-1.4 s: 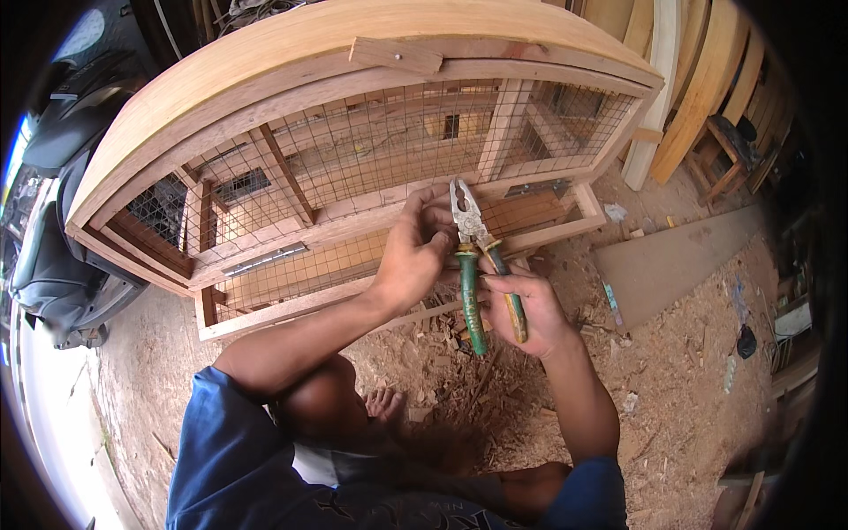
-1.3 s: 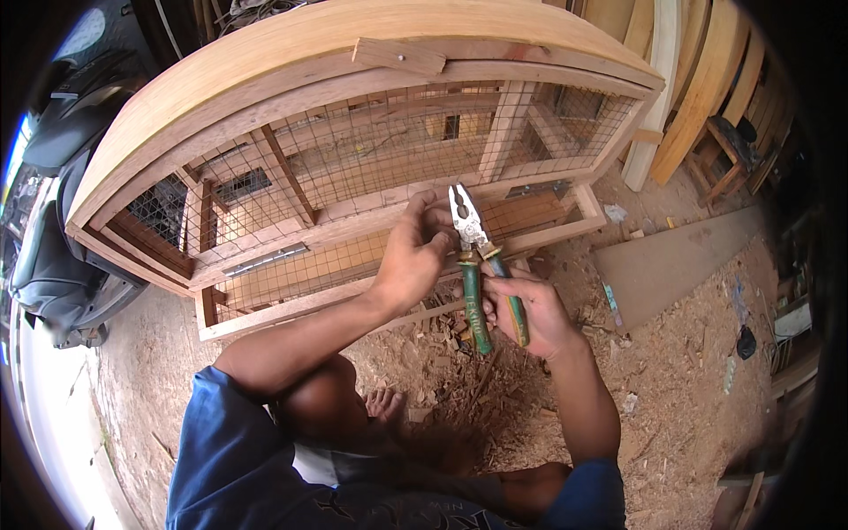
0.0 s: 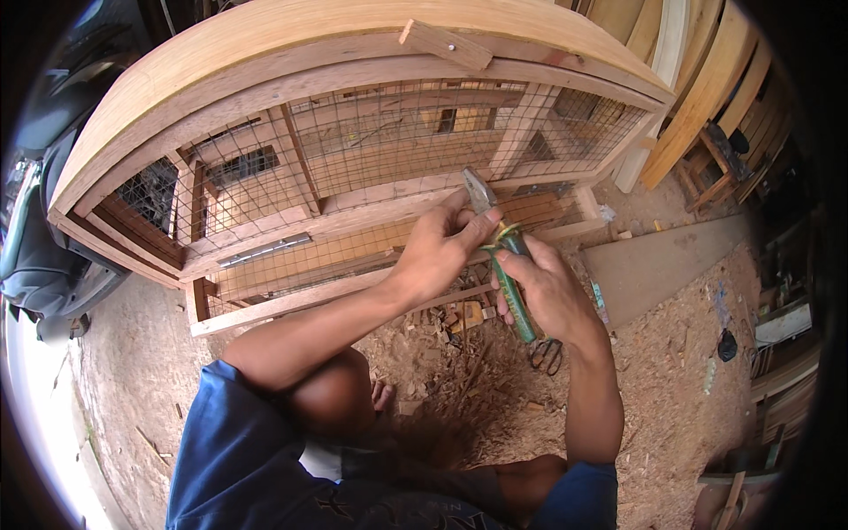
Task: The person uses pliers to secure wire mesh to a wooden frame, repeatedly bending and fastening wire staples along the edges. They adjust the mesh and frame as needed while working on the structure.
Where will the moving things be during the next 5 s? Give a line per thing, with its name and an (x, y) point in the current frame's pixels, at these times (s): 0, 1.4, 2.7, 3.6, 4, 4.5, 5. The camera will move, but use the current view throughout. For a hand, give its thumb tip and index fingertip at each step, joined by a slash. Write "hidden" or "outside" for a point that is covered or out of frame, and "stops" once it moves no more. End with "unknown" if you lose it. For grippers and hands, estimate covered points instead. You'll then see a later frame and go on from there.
green and yellow handled pliers: (501, 240) (474, 242) (477, 271) (479, 267) (481, 274) (501, 256) (502, 253)
left hand: (496, 216)/(486, 213) (464, 211)/(455, 211) (405, 241)/(385, 183) (427, 231)/(407, 175) (467, 237)/(448, 183) (494, 212)/(477, 176) (482, 212)/(459, 164)
right hand: (501, 251)/(497, 266) (495, 291)/(453, 254) (494, 305)/(462, 285) (493, 302)/(462, 279) (494, 303)/(467, 291) (509, 289)/(487, 279) (509, 288)/(490, 280)

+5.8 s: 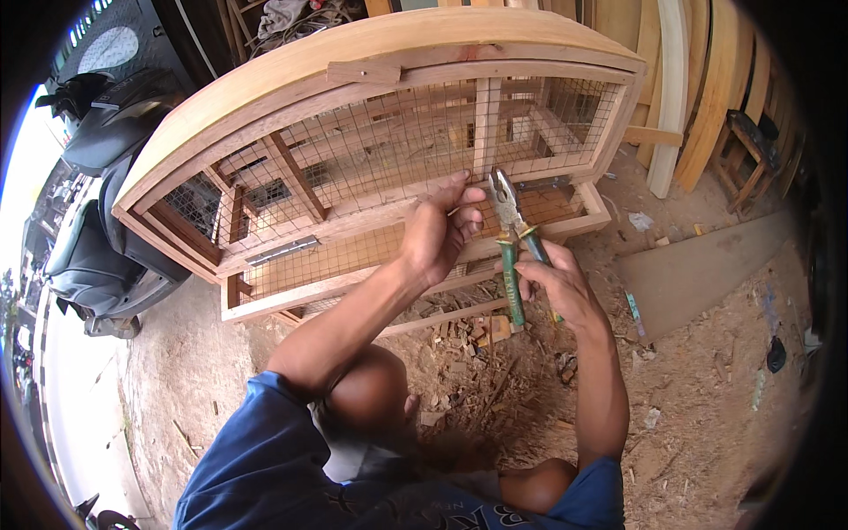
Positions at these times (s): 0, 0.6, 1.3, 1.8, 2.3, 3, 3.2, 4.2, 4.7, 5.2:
green and yellow handled pliers: (514, 235) (510, 236) (515, 236) (518, 237) (517, 240) (503, 229) (506, 222) (514, 216) (512, 220) (499, 253)
left hand: (454, 182)/(466, 176) (457, 175)/(467, 183) (445, 181)/(461, 171) (449, 186)/(470, 176) (450, 183)/(464, 171) (458, 186)/(470, 174) (463, 189)/(472, 177) (484, 199)/(495, 181) (483, 200)/(491, 185) (482, 210)/(502, 210)
right hand: (522, 263)/(509, 260) (519, 267)/(503, 256) (521, 266)/(506, 255) (523, 270)/(507, 262) (525, 275)/(510, 262) (518, 257)/(507, 257) (522, 249)/(513, 251) (519, 244)/(512, 235) (523, 259)/(508, 237) (511, 293)/(496, 260)

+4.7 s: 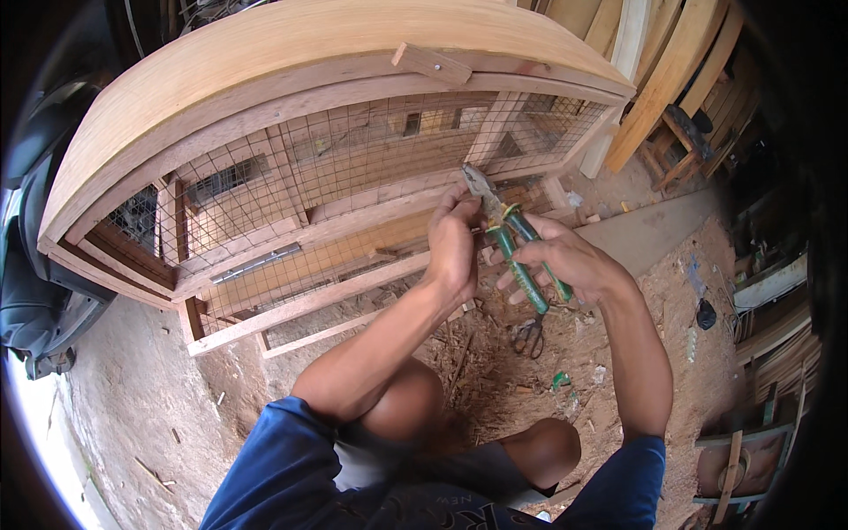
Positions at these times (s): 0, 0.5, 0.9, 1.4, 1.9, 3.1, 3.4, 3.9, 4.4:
green and yellow handled pliers: (504, 219) (489, 249) (477, 241) (472, 244) (506, 236) (540, 257) (545, 254) (554, 250) (518, 256)
left hand: (473, 197)/(479, 182) (474, 208)/(487, 207) (461, 202)/(468, 201) (459, 194)/(451, 170) (463, 191)/(453, 167) (459, 163)/(453, 153) (467, 169)/(459, 152) (491, 189)/(455, 155) (502, 239)/(491, 241)
right hand: (519, 258)/(496, 233) (506, 288)/(484, 255) (495, 280)/(466, 252) (479, 287)/(446, 281) (498, 282)/(472, 263) (531, 293)/(513, 272) (536, 290)/(518, 269) (544, 290)/(525, 265) (519, 293)/(511, 277)

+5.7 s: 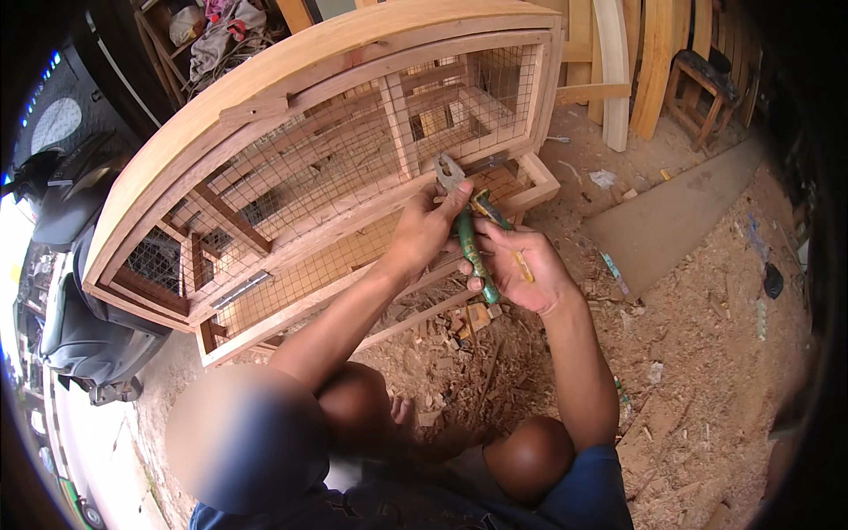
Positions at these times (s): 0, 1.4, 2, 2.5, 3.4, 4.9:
green and yellow handled pliers: (468, 207) (473, 203) (477, 218) (438, 233) (442, 232) (489, 198)
left hand: (465, 180)/(463, 192) (477, 187)/(474, 196) (485, 218)/(471, 202) (449, 232)/(433, 210) (448, 226)/(437, 214) (496, 189)/(485, 185)
right hand: (491, 220)/(459, 220) (496, 217)/(463, 223) (496, 232)/(467, 239) (459, 267)/(430, 253) (458, 270)/(434, 255) (513, 202)/(478, 212)

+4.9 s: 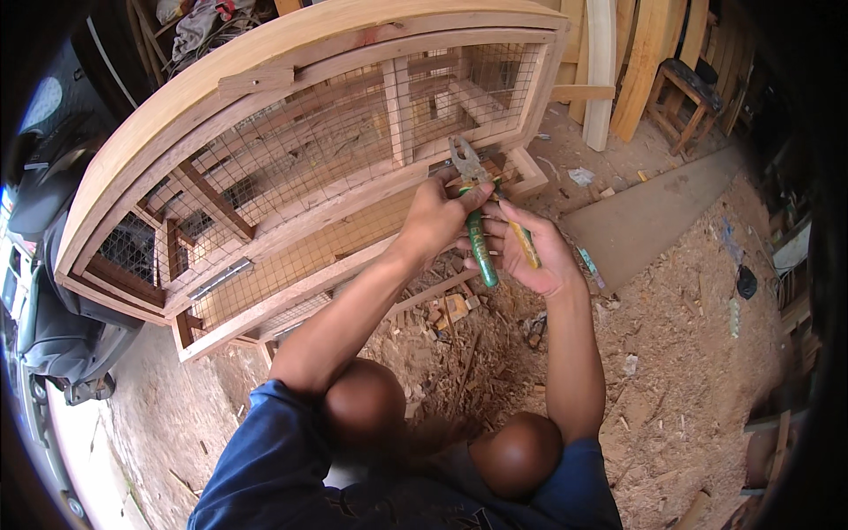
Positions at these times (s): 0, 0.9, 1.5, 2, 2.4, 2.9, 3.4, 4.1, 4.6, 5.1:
green and yellow handled pliers: (480, 193) (483, 208) (481, 208) (487, 186) (489, 182) (493, 180) (476, 198) (475, 187) (476, 222) (509, 333)
left hand: (488, 185)/(475, 180) (490, 207)/(473, 189) (490, 204)/(478, 190) (479, 179)/(484, 178) (478, 173)/(487, 172) (480, 170)/(494, 167) (471, 188)/(477, 188) (466, 172)/(477, 180) (483, 212)/(475, 205) (390, 253)/(373, 225)
right hand: (506, 199)/(469, 207) (507, 217)/(470, 222) (490, 246)/(476, 230) (502, 226)/(487, 211) (504, 220)/(493, 206) (506, 223)/(497, 208) (499, 239)/(482, 209) (490, 230)/(476, 206) (482, 270)/(469, 236) (505, 358)/(497, 341)

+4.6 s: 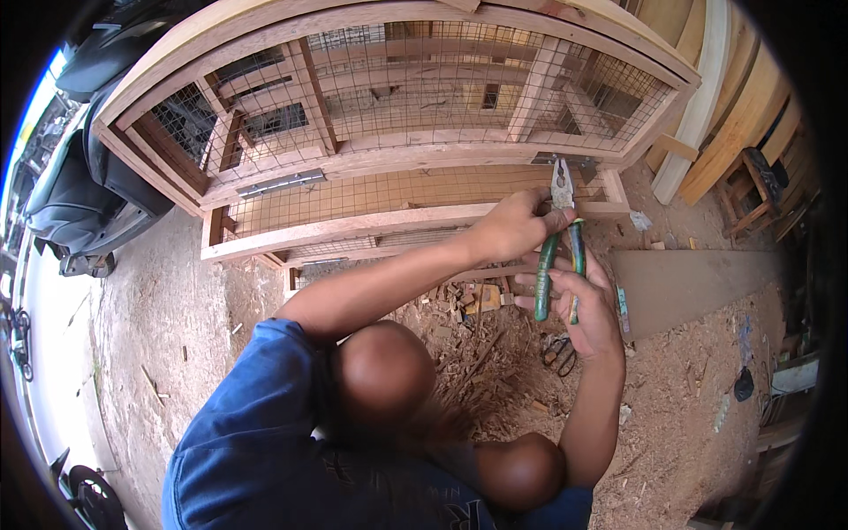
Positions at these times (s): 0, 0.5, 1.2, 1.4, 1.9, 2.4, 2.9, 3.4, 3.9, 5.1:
green and yellow handled pliers: (562, 223) (543, 340) (535, 396) (539, 398) (566, 405) (647, 318) (608, 309) (635, 262) (652, 250) (583, 197)
left hand: (574, 215)/(561, 206) (478, 219)/(464, 186) (461, 218)/(408, 157) (462, 224)/(412, 152) (453, 246)/(411, 170) (426, 240)/(456, 196) (429, 295)/(453, 277) (502, 308)/(504, 287) (595, 284)/(595, 277) (577, 287)/(548, 273)
right hand: (555, 270)/(549, 233) (532, 363)/(529, 344) (522, 409)/(524, 394) (526, 411)/(529, 396) (550, 424)/(558, 408) (631, 335)/(635, 324) (599, 325)/(600, 316) (625, 278)/(626, 268) (651, 275)/(632, 240) (602, 230)/(570, 203)

